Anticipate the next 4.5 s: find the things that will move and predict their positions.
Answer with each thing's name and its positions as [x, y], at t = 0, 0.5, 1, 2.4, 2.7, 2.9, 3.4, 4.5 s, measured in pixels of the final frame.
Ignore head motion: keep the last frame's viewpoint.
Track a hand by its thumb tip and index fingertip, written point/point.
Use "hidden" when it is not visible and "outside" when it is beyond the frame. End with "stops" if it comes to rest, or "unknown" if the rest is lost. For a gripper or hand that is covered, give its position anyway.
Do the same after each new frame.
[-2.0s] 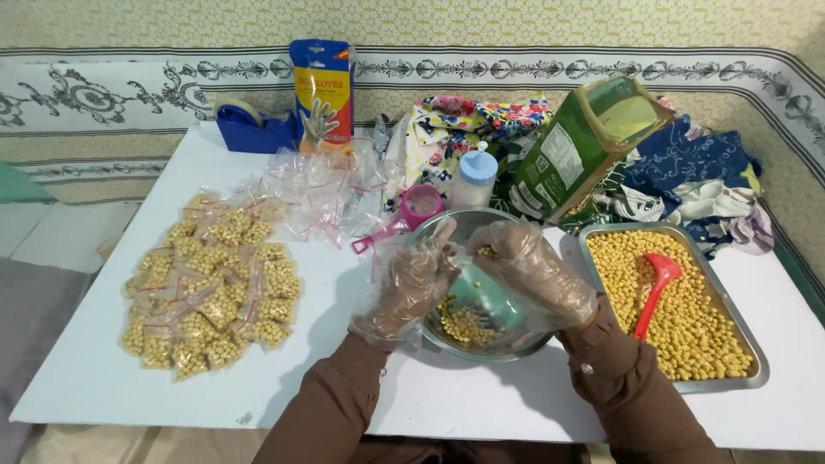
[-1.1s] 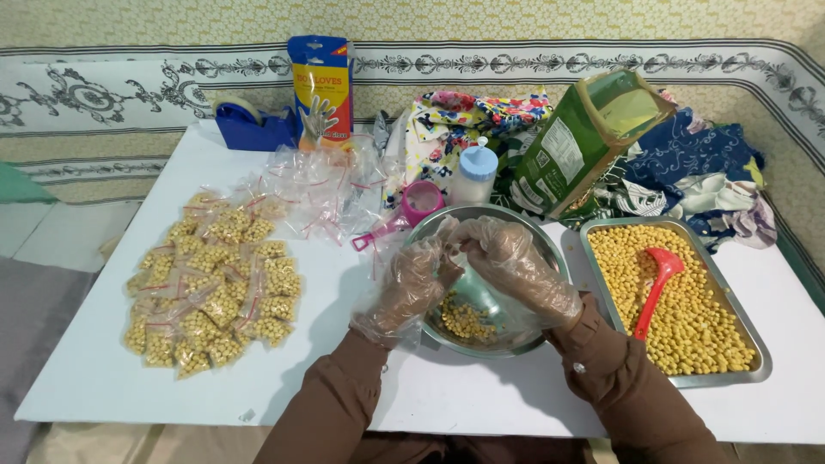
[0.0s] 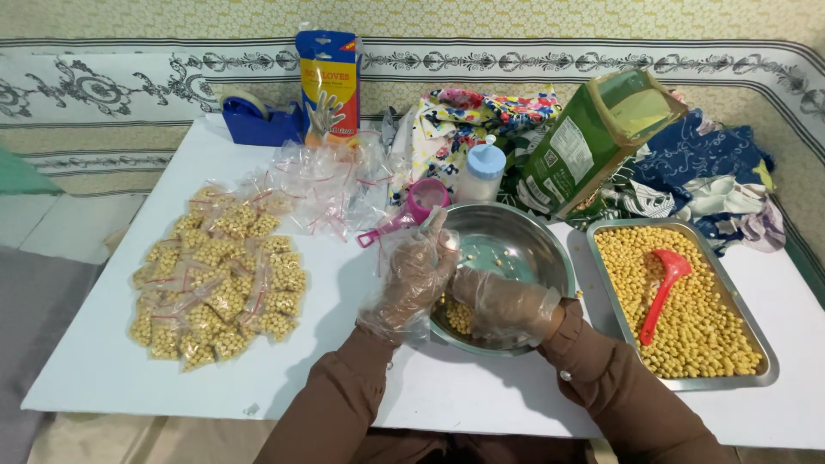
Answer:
left hand: [454, 245]/[447, 209] [461, 247]/[443, 211] [474, 261]/[464, 228] [458, 242]/[453, 210] [454, 244]/[445, 207] [463, 249]/[455, 210] [456, 247]/[446, 209] [467, 261]/[462, 215]
right hand: [476, 300]/[463, 305] [469, 320]/[460, 317] [483, 258]/[478, 252] [471, 344]/[469, 345] [464, 298]/[436, 286] [473, 288]/[453, 274] [452, 299]/[485, 308] [457, 256]/[450, 246]

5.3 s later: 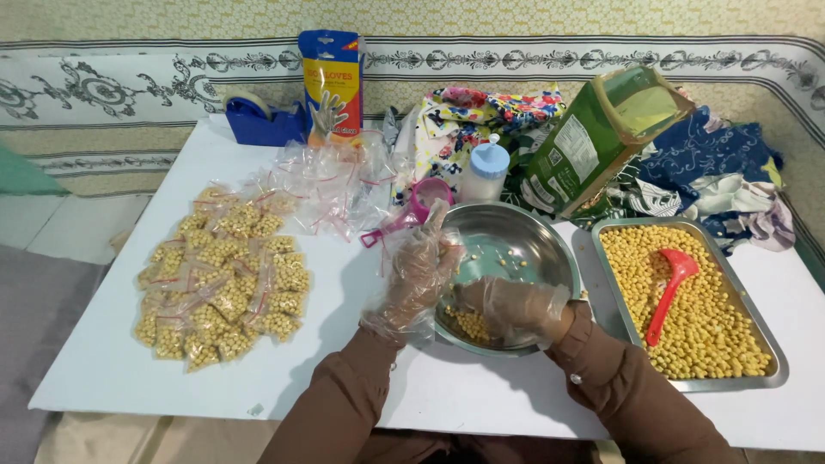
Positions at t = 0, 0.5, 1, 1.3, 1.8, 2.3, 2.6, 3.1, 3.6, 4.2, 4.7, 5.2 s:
left hand: [461, 248]/[441, 206] [464, 245]/[438, 215] [469, 254]/[454, 226] [470, 262]/[464, 213] [474, 268]/[465, 205] [466, 262]/[463, 203] [470, 261]/[462, 206] [457, 247]/[443, 200] [469, 249]/[464, 231] [461, 252]/[450, 206] [468, 257]/[467, 234] [468, 261]/[461, 215]
right hand: [483, 326]/[444, 304] [457, 315]/[441, 312] [466, 312]/[471, 316] [487, 274]/[483, 273] [465, 256]/[455, 242] [490, 241]/[478, 231] [490, 255]/[479, 244] [483, 296]/[474, 281] [475, 332]/[467, 311] [469, 332]/[472, 318] [488, 268]/[490, 265] [462, 256]/[457, 241]

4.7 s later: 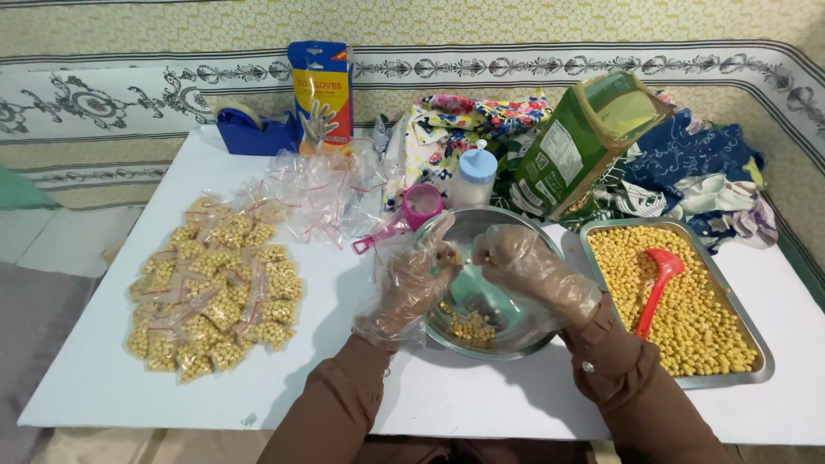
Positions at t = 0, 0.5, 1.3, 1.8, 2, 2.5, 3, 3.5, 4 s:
small clear zip bag of soybeans: [447, 259] [450, 264] [433, 251] [439, 252] [437, 251] [438, 251] [444, 260] stops
left hand: [459, 261]/[458, 238] [460, 264]/[452, 220] [445, 251]/[426, 207] [456, 257]/[434, 212] [457, 257]/[437, 217] [462, 255]/[444, 241] [454, 267]/[449, 226] [469, 272]/[454, 206] [461, 272]/[451, 217]
right hand: [480, 271]/[482, 269] [453, 260]/[448, 245] [484, 322]/[473, 316] [465, 338]/[473, 326] [465, 336]/[475, 329] [465, 311]/[480, 309] [465, 285]/[481, 284] [459, 265]/[446, 248] [459, 269]/[455, 258]

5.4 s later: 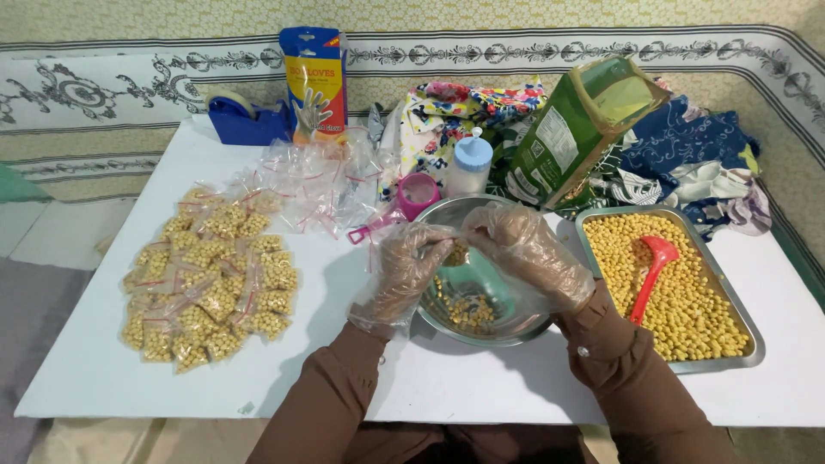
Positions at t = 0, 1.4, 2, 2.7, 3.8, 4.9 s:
small clear zip bag of soybeans: [455, 253] [448, 257] [443, 253] [341, 238] [247, 226] hidden
left hand: [455, 240]/[454, 235] [441, 242]/[440, 236] [439, 241]/[434, 236] [329, 232]/[326, 240] [256, 305]/[247, 239] [601, 257]/[610, 233]
right hand: [465, 239]/[459, 230] [456, 248]/[459, 247] [447, 240]/[447, 240] [341, 273]/[323, 216] [252, 214]/[243, 211] [740, 326]/[740, 278]

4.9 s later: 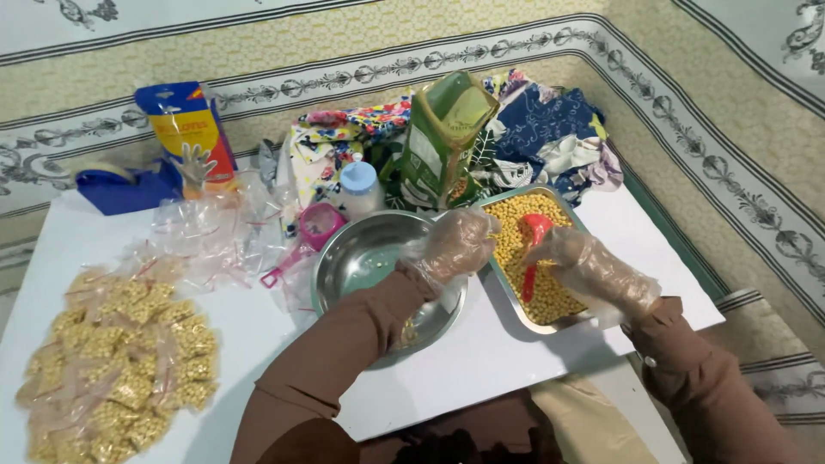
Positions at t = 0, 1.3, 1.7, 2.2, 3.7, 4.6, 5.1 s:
red plastic scoop: [532, 250] [564, 261] [574, 250] [571, 250] [395, 269] [589, 244] [587, 251]
left hand: [464, 252]/[464, 231] [538, 304]/[530, 281] [532, 280]/[528, 264] [521, 251]/[528, 242] [365, 263]/[372, 246] [498, 350]/[486, 287] [502, 309]/[524, 257]
right hand: [572, 281]/[553, 248] [572, 257]/[577, 267] [568, 234]/[571, 250] [571, 224]/[577, 237] [382, 269]/[382, 267] [588, 231]/[594, 246] [586, 236]/[584, 250]

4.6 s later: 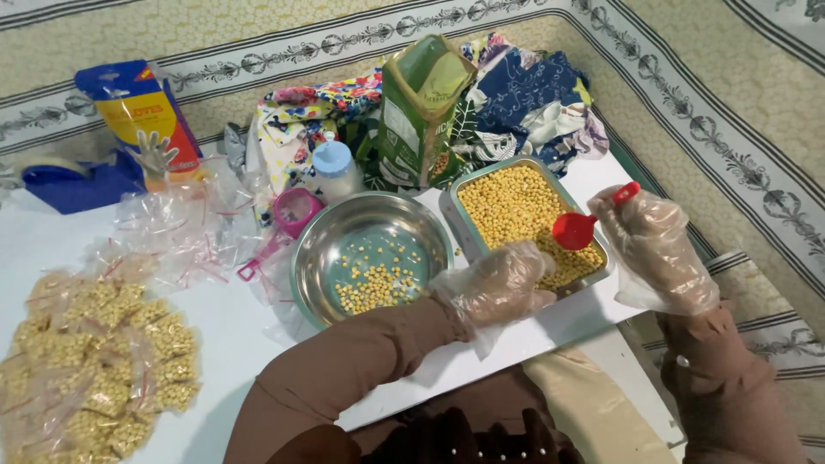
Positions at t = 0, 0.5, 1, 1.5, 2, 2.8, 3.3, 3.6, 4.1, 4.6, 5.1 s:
red plastic scoop: [594, 217] [594, 223] [557, 234] [570, 229] [570, 221] [388, 260] [509, 194] [581, 199] [555, 223] [572, 214] [571, 208]
left hand: [507, 337]/[493, 271] [505, 290]/[529, 234] [516, 259]/[519, 260] [509, 234]/[516, 225] [522, 234]/[527, 213] [337, 243]/[350, 227] [443, 214]/[451, 198] [499, 226]/[505, 208] [508, 235]/[515, 228] [516, 215]/[531, 201] [514, 217]/[530, 198]
right hand: [597, 204]/[603, 220] [594, 209]/[591, 223] [592, 230]/[574, 224] [582, 208]/[576, 224] [589, 197]/[578, 212] [399, 269]/[388, 254] [526, 186]/[521, 184] [583, 194]/[581, 190] [564, 210]/[559, 217] [617, 265]/[590, 200] [598, 188]/[582, 198]

